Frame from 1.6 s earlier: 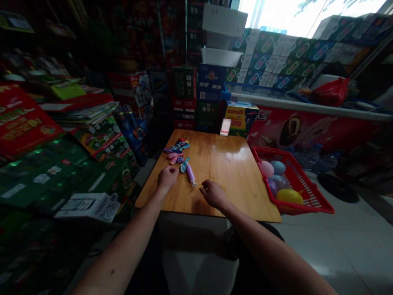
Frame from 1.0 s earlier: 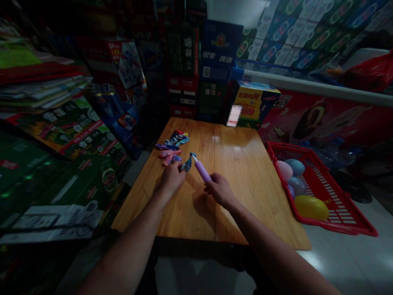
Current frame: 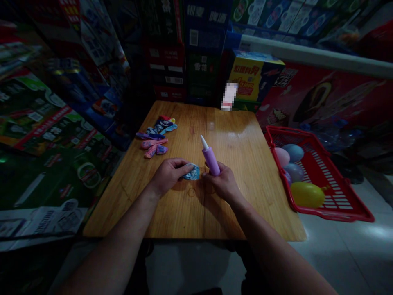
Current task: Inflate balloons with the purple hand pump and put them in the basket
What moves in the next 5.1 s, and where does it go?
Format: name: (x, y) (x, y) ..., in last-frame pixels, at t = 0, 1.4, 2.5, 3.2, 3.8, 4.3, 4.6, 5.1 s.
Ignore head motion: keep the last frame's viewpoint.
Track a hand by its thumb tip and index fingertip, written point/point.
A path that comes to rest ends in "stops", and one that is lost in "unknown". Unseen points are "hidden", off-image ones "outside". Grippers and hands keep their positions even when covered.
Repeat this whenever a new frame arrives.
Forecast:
purple hand pump: (211, 161) (214, 156) (215, 157) (198, 164) (193, 174) stops
blue patterned balloon: (192, 173) (184, 166) (200, 177) (154, 154) (161, 154) (167, 157) (169, 157) (174, 157)
left hand: (194, 166)/(194, 170) (179, 157)/(176, 160) (203, 178)/(203, 178) (163, 150)/(160, 149) (174, 155)/(171, 154) (179, 159)/(175, 158) (180, 159)/(177, 159) (181, 161)/(180, 159)
right hand: (203, 175)/(206, 167) (203, 176)/(211, 176) (200, 172)/(208, 175) (199, 173)/(200, 178) (195, 182)/(198, 186) (195, 181)/(198, 180) (196, 179)/(197, 182) (196, 176)/(196, 184)

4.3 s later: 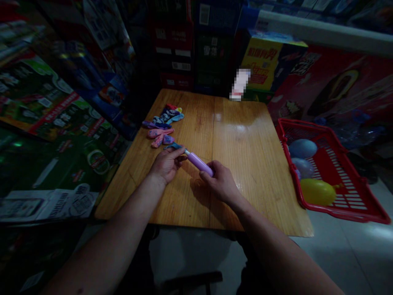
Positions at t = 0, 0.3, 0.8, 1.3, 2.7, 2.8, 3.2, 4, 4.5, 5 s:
purple hand pump: (201, 165) (201, 165) (200, 162) (201, 165) (198, 154) (195, 151) (202, 151) (203, 151) (198, 150) (196, 144)
blue patterned balloon: (174, 147) (176, 147) (182, 146) (182, 149) (171, 140) (168, 139) (163, 137) (160, 136) (149, 140) (150, 136)
left hand: (186, 149)/(182, 148) (187, 149)/(184, 149) (188, 151)/(187, 149) (190, 159)/(189, 151) (184, 145)/(186, 143) (180, 142)/(182, 140) (184, 143)/(185, 138) (188, 146)/(190, 141) (177, 141)/(180, 138) (181, 140)/(186, 136)
right hand: (202, 172)/(205, 172) (203, 170)/(204, 173) (204, 167)/(203, 175) (204, 169)/(204, 175) (210, 162)/(209, 158) (217, 157)/(214, 158) (226, 151)/(221, 157) (222, 155)/(223, 152) (226, 154)/(228, 153) (232, 153)/(236, 150)

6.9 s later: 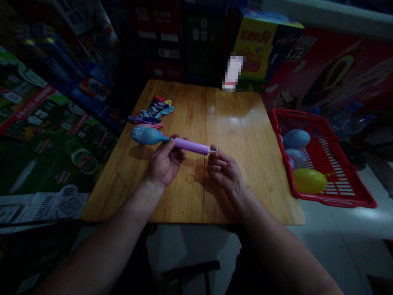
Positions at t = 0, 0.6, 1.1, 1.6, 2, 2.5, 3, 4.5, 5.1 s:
purple hand pump: (192, 146) (193, 145) (190, 147) (182, 140) (190, 145) (189, 147) (192, 145) (174, 138) (188, 146)
blue patterned balloon: (147, 135) (148, 137) (148, 139) (138, 134) (147, 136) (145, 137) (147, 136) (122, 131) (140, 135)
left hand: (172, 137)/(176, 136) (176, 139)/(179, 137) (172, 139)/(176, 137) (164, 136)/(169, 132) (170, 138)/(177, 137) (171, 139)/(176, 135) (169, 135)/(176, 134) (159, 133)/(167, 131) (166, 135)/(173, 136)

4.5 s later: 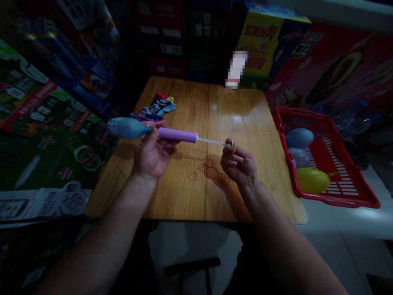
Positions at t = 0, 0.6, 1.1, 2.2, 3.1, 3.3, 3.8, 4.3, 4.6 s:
purple hand pump: (178, 135) (192, 144) (193, 144) (179, 137) (189, 143) (193, 145) (179, 136) (192, 146) (184, 140)
blue patterned balloon: (126, 128) (144, 132) (143, 129) (133, 129) (136, 130) (146, 134) (133, 129) (148, 135) (131, 129)
left hand: (163, 130)/(171, 129) (170, 132)/(177, 133) (175, 136)/(181, 137) (162, 129)/(170, 130) (166, 132)/(173, 132) (175, 137)/(181, 137) (163, 130)/(172, 130) (173, 135)/(180, 136) (163, 132)/(172, 132)
right hand: (223, 146)/(225, 144) (218, 148)/(219, 146) (214, 149)/(214, 148) (223, 146)/(225, 144) (219, 147)/(221, 146) (215, 149)/(216, 149) (223, 145)/(225, 144) (215, 149)/(216, 148) (219, 148)/(221, 146)

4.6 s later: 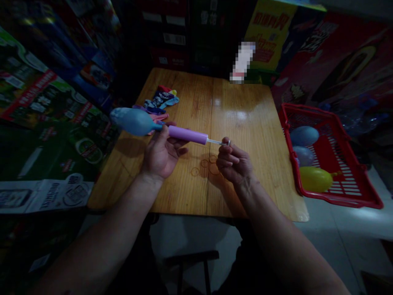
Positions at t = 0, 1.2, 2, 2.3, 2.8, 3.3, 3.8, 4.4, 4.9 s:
purple hand pump: (188, 135) (194, 140) (195, 141) (196, 141) (195, 141) (187, 136) (194, 140) stops
blue patterned balloon: (133, 121) (145, 127) (154, 128) (152, 127) (149, 127) (140, 123) (150, 126) stops
left hand: (167, 126)/(175, 126) (174, 130)/(182, 130) (176, 130)/(184, 130) (176, 129)/(184, 130) (175, 130)/(184, 130) (166, 124)/(176, 125) (174, 129)/(183, 131) (173, 129)/(182, 129) (169, 126)/(180, 127)
right hand: (224, 144)/(225, 142) (217, 146)/(218, 145) (218, 148)/(219, 145) (220, 145)/(221, 144) (218, 147)/(218, 146) (223, 144)/(224, 143) (217, 147)/(218, 146) (218, 146)/(219, 145) (221, 145)/(221, 144)

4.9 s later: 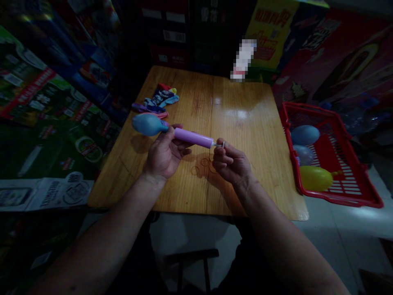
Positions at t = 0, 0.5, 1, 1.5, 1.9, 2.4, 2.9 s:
purple hand pump: (193, 138) (195, 138) (196, 141) (192, 136) (194, 139) (184, 132) (193, 139)
blue patterned balloon: (148, 124) (146, 121) (151, 129) (143, 124) (147, 124) (130, 117) (145, 124)
left hand: (169, 123)/(179, 124) (176, 127)/(184, 128) (173, 128)/(182, 127) (167, 124)/(177, 124) (173, 128)/(182, 129) (164, 121)/(175, 122) (173, 127)/(182, 128)

